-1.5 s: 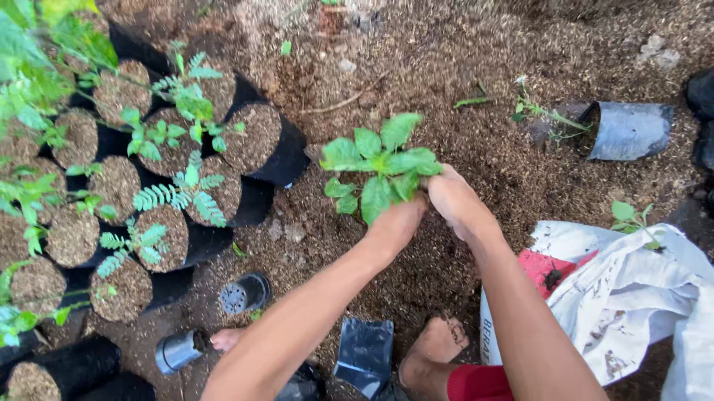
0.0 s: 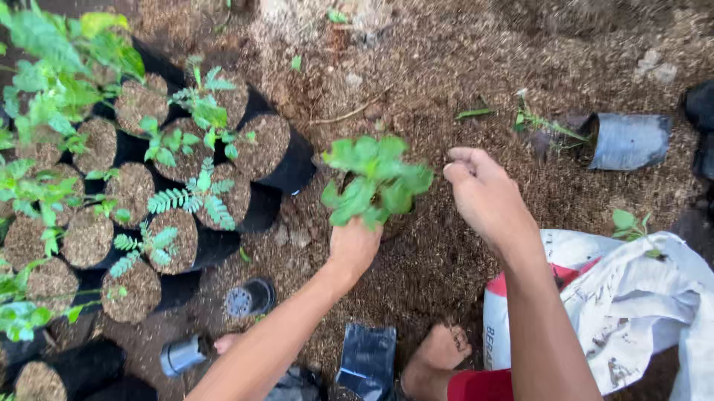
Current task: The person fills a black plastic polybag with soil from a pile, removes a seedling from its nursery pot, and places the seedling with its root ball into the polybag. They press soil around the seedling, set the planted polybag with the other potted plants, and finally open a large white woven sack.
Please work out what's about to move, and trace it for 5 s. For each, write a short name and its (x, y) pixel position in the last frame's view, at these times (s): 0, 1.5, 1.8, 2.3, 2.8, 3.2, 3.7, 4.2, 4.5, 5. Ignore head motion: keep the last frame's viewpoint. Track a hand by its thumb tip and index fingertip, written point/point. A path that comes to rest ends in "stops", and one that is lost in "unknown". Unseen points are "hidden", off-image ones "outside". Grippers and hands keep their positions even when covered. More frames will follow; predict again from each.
black plastic polybag: (382, 203) (385, 201) (385, 201) (385, 201) (385, 200) (379, 193) (365, 214) (371, 210) stops
broad-leaved green seedling: (375, 176) (383, 157) (383, 157) (383, 157) (386, 154) (346, 144) (344, 193) (351, 194) stops
left hand: (371, 231)/(374, 222) (372, 234)/(370, 227) (322, 221)/(339, 224) (313, 174)/(318, 175) (352, 182)/(353, 172) (335, 211)/(338, 206) (340, 229)/(339, 231) (396, 328)/(402, 288) (371, 307)/(371, 289) (314, 190)/(319, 178)
right hand: (452, 170)/(455, 156) (457, 169)/(458, 156) (451, 169)/(451, 157) (444, 188)/(449, 174) (410, 210)/(424, 218) (434, 181)/(434, 178) (406, 194)/(414, 197) (421, 205)/(416, 193) (419, 204)/(417, 191) (426, 208)/(428, 200)

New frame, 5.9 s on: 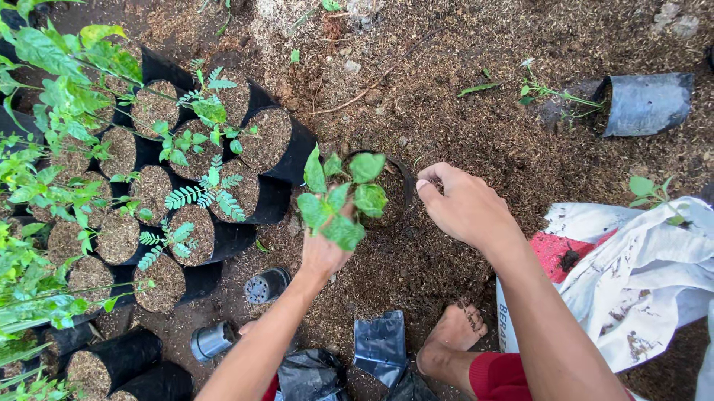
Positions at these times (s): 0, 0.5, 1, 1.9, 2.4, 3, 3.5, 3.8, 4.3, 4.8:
broad-leaved green seedling: (340, 196) (330, 190) (348, 173) (337, 189) stops
left hand: (351, 230)/(347, 200) (341, 205)/(340, 188) (352, 184)/(352, 170) (387, 228)/(384, 216) (464, 281)/(472, 243) (432, 252)/(436, 228) (433, 263)/(444, 239) (530, 225)/(537, 199) (458, 249)/(461, 225) (515, 202)/(509, 176)

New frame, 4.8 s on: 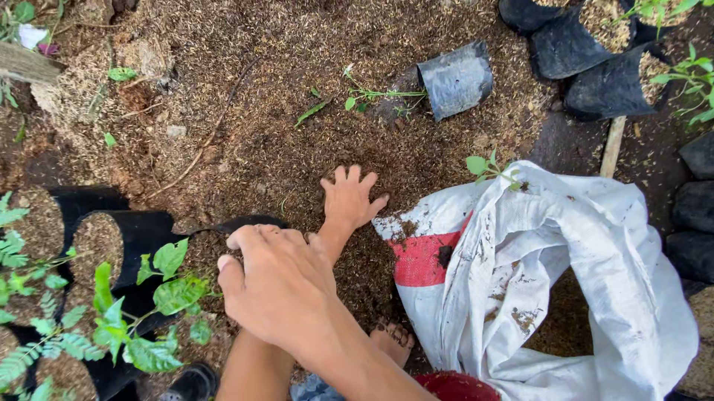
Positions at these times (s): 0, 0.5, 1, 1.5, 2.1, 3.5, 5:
black plastic polybag: (221, 262) (221, 262) (221, 262) (221, 262) (221, 262) (235, 264) (191, 269)
broad-leaved green seedling: (150, 306) (150, 306) (150, 306) (150, 306) (150, 306) (163, 280) (87, 299)
left hand: (385, 199)/(373, 175) (355, 195)/(324, 159) (350, 240)/(337, 205) (348, 271)/(334, 242) (309, 278)/(301, 264) (256, 280)/(245, 249) outside
right hand: (228, 261)/(238, 243) (219, 262)/(230, 251) (233, 238)/(245, 223) (247, 242)/(260, 224) (239, 257)/(251, 241) (235, 199)/(221, 215) (283, 242)/(273, 207)

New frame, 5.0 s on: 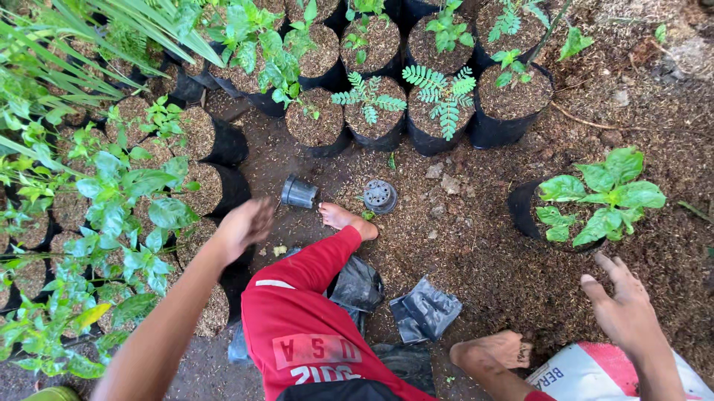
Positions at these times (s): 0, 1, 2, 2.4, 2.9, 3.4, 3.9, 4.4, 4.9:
black plastic polybag: (554, 214) (554, 214) (548, 239) (540, 235) (545, 237) (545, 244) (546, 247) (545, 239) (550, 245)
broad-leaved green seedling: (602, 197) (602, 197) (581, 228) (576, 227) (610, 215) (595, 228) (590, 240) (581, 241) (588, 239)
left hand: (264, 196)/(262, 192) (470, 219)/(470, 193) (528, 261)/(541, 253) (499, 231)/(489, 217) (505, 210)/(493, 208) (504, 227)/(500, 211) (539, 223)/(569, 212) (543, 220)/(556, 216) (491, 278)/(489, 262)
right hand: (585, 278)/(601, 252) (584, 261)/(612, 253) (557, 259)/(577, 250) (547, 255)/(570, 253) (575, 253)/(565, 270) (568, 263)/(568, 278) (541, 264)/(560, 254) (546, 269)/(565, 253) (550, 265)/(558, 257)

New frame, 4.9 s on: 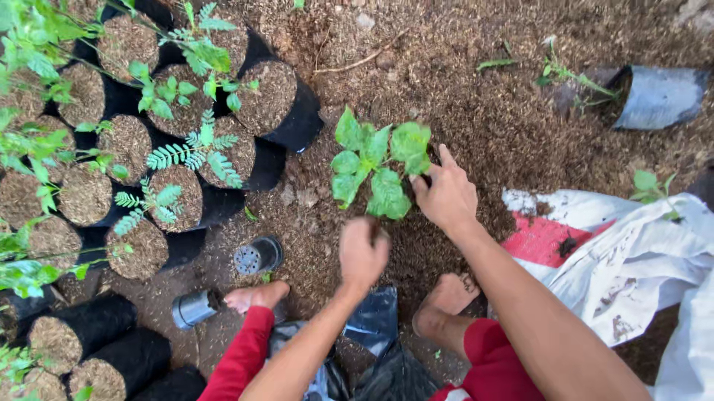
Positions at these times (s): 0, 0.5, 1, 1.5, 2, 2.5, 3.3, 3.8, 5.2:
black plastic polybag: (393, 173) (390, 171) (380, 176) (392, 177) (393, 180) (397, 169) (379, 179) (394, 180) (409, 182)
broad-leaved green seedling: (379, 163) (381, 162) (374, 164) (397, 162) (397, 162) (403, 155) (367, 166) (389, 161) (408, 157)
left hand: (383, 233)/(373, 221) (403, 247)/(398, 227) (332, 202)/(336, 199) (354, 152)/(345, 139) (375, 191)/(367, 161) (394, 171)/(400, 156) (383, 216)/(382, 196) (372, 191)/(369, 170) (391, 194)/(389, 174)
right hand: (415, 185)/(419, 171) (411, 185)/(422, 145) (377, 188)/(386, 152) (394, 176)/(398, 159) (395, 181)/(395, 163) (389, 182)/(396, 153) (413, 193)/(415, 170) (422, 202)/(421, 178) (425, 190)/(438, 173)

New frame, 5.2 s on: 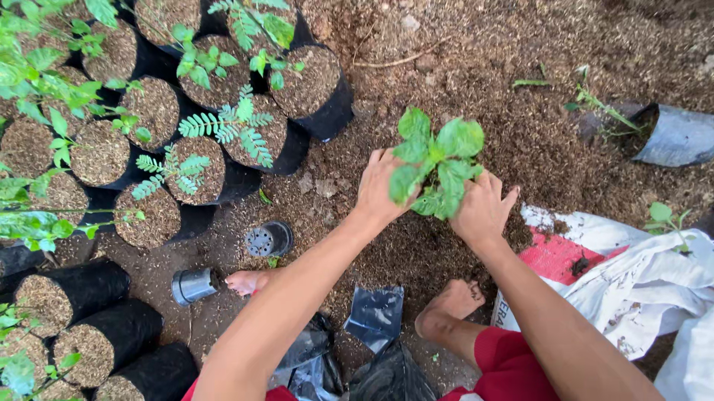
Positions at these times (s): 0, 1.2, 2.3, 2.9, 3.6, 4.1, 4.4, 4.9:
black plastic polybag: (433, 187) (433, 176) (415, 199) (438, 191) (425, 190) (434, 182) (432, 184) (425, 183)
broad-leaved green seedling: (435, 163) (435, 163) (418, 180) (434, 171) (428, 173) (436, 169) (434, 166) (415, 169)
left hand: (416, 197)/(417, 177) (419, 146)/(414, 142) (397, 198)/(392, 177) (386, 259)/(386, 241) (406, 189)/(414, 169) (413, 189)/(426, 160) (418, 217)/(426, 183) (450, 230)/(429, 193)
right hand: (446, 197)/(460, 182) (437, 204)/(445, 175) (442, 211)/(452, 205) (439, 212)/(464, 176) (438, 221)/(460, 190) (439, 209)/(457, 176) (441, 204)/(455, 174) (465, 187)/(461, 167)

